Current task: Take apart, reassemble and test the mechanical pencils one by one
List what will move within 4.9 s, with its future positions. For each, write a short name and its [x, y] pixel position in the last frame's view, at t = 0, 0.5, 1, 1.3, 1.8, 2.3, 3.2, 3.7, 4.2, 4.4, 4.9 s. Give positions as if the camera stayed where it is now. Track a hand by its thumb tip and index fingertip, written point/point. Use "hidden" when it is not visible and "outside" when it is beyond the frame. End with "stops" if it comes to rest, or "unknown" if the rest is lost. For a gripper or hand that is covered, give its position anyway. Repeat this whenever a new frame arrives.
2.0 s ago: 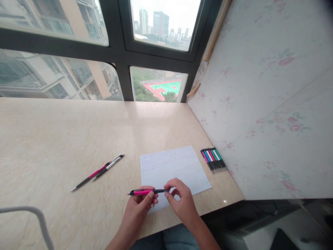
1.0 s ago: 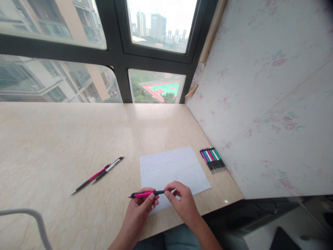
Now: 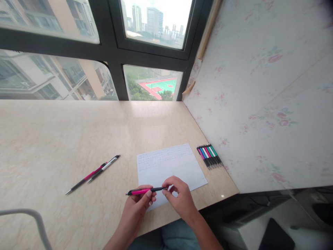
small metal cone tip: hidden [164, 187] [165, 188] [165, 187] [178, 174] [166, 171] [159, 170] stops
black rubber grip sleeve: [157, 189] [155, 188] [156, 190] [155, 188] [154, 187] [152, 187] [152, 187] [156, 191] [166, 169] [163, 168] [161, 170]
left hand: [152, 192]/[151, 188] [150, 191]/[149, 188] [151, 193]/[150, 190] [150, 192]/[149, 188] [148, 189]/[147, 186] [147, 190]/[146, 187] [148, 190]/[147, 187] [149, 191]/[150, 189] [145, 189]/[146, 186] [146, 189]/[147, 187] [149, 191]/[149, 189]
right hand: [166, 191]/[162, 189] [166, 190]/[163, 187] [165, 192]/[162, 189] [166, 189]/[163, 188] [178, 176]/[177, 176] [168, 173]/[164, 174] [162, 178]/[159, 184] [163, 192]/[160, 193] [170, 172]/[167, 170] [166, 171]/[164, 169] [160, 187]/[160, 198]

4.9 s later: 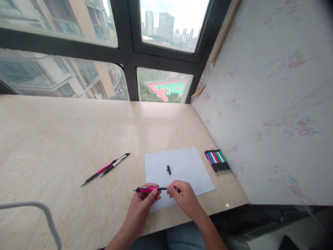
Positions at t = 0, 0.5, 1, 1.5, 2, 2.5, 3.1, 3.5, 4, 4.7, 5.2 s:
black plastic lower barrel tube: [163, 188] [164, 190] [166, 191] [166, 191] [167, 190] [167, 191] [173, 188] [182, 177] [172, 171] stops
right hand: [168, 187]/[168, 199] [168, 192]/[167, 193] [168, 194]/[167, 195] [168, 192]/[168, 191] [170, 192]/[169, 195] [168, 193]/[167, 187] [177, 189]/[173, 189] [185, 177]/[183, 178] [177, 171]/[175, 173] [173, 192]/[170, 194] [179, 171]/[177, 172]

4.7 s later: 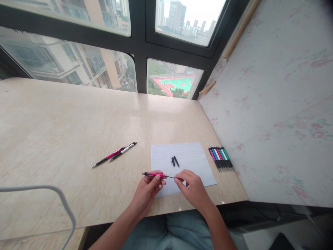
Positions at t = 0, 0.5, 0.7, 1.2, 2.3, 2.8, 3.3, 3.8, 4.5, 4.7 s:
pink pen barrel with black clip: [155, 175] [152, 173] [152, 173] [155, 175] [156, 176] [155, 176] [155, 176] [157, 177] [187, 164] [189, 162]
thin dark refill: [169, 177] [166, 175] [166, 175] [176, 181] [182, 163] stops
left hand: [160, 176]/[161, 174] [159, 174]/[160, 173] [159, 174]/[160, 173] [161, 176]/[162, 174] [163, 180]/[162, 179] [163, 177]/[161, 177] [163, 178]/[162, 178] [163, 180]/[161, 183] [166, 184]/[164, 189] [166, 185]/[165, 191]
right hand: [177, 180]/[174, 182] [182, 163]/[181, 163] [182, 163]/[180, 163] [185, 183]/[183, 186] [166, 176]/[162, 179] [187, 163]/[184, 162] [187, 168]/[183, 166] [166, 181]/[162, 180] [191, 170]/[189, 169] [193, 169]/[191, 166]

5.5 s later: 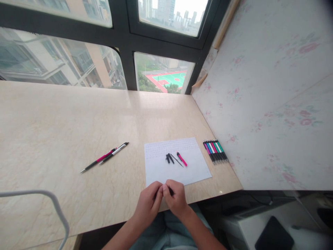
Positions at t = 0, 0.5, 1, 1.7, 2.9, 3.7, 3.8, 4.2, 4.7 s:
pink pen barrel with black clip: [182, 159] [182, 159] [182, 159] [182, 159] [150, 175] stops
thin dark refill: [177, 160] [177, 160] [177, 160] [177, 160] [177, 161] [177, 167] [178, 165] [177, 161] [175, 161]
left hand: [163, 189]/[163, 198] [162, 187]/[164, 196] [162, 187]/[164, 195] [164, 190]/[165, 199] [153, 175]/[156, 176] stops
right hand: [164, 185]/[168, 198] [164, 184]/[167, 197] [164, 184]/[166, 197] [186, 165]/[185, 163] [183, 168]/[180, 166] [183, 171]/[181, 170] [185, 171]/[182, 169] [182, 166]/[180, 166] [179, 160]/[174, 160]

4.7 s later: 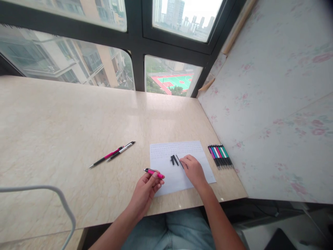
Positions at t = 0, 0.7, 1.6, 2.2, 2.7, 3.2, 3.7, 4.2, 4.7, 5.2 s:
pink pen barrel with black clip: [155, 174] [156, 175] [154, 173] [150, 171] [152, 172] [154, 174] [153, 175] [153, 173] [151, 172] [147, 170]
black plastic lower barrel tube: [176, 160] [176, 160] [176, 160] [176, 160] [176, 160] [176, 160] [176, 160] [176, 160] [175, 160] [180, 167]
thin dark refill: [180, 162] [180, 162] [180, 162] [175, 171] [170, 177] [168, 179] [166, 177] [166, 177] [165, 175] [162, 172]
left hand: [158, 173]/[159, 174] [159, 175]/[161, 176] [158, 174]/[159, 173] [154, 171]/[155, 171] [157, 173]/[157, 172] [160, 176]/[161, 175] [160, 176]/[157, 173] [159, 176]/[157, 173] [157, 174]/[155, 171] [152, 172]/[152, 169]
right hand: [184, 162]/[178, 162] [168, 180]/[164, 181] [186, 170]/[185, 167] [184, 176]/[182, 175] [181, 179]/[177, 180] [175, 178]/[170, 177] [175, 179]/[171, 179] [175, 178]/[171, 175] [178, 165]/[178, 166] [184, 172]/[183, 170]

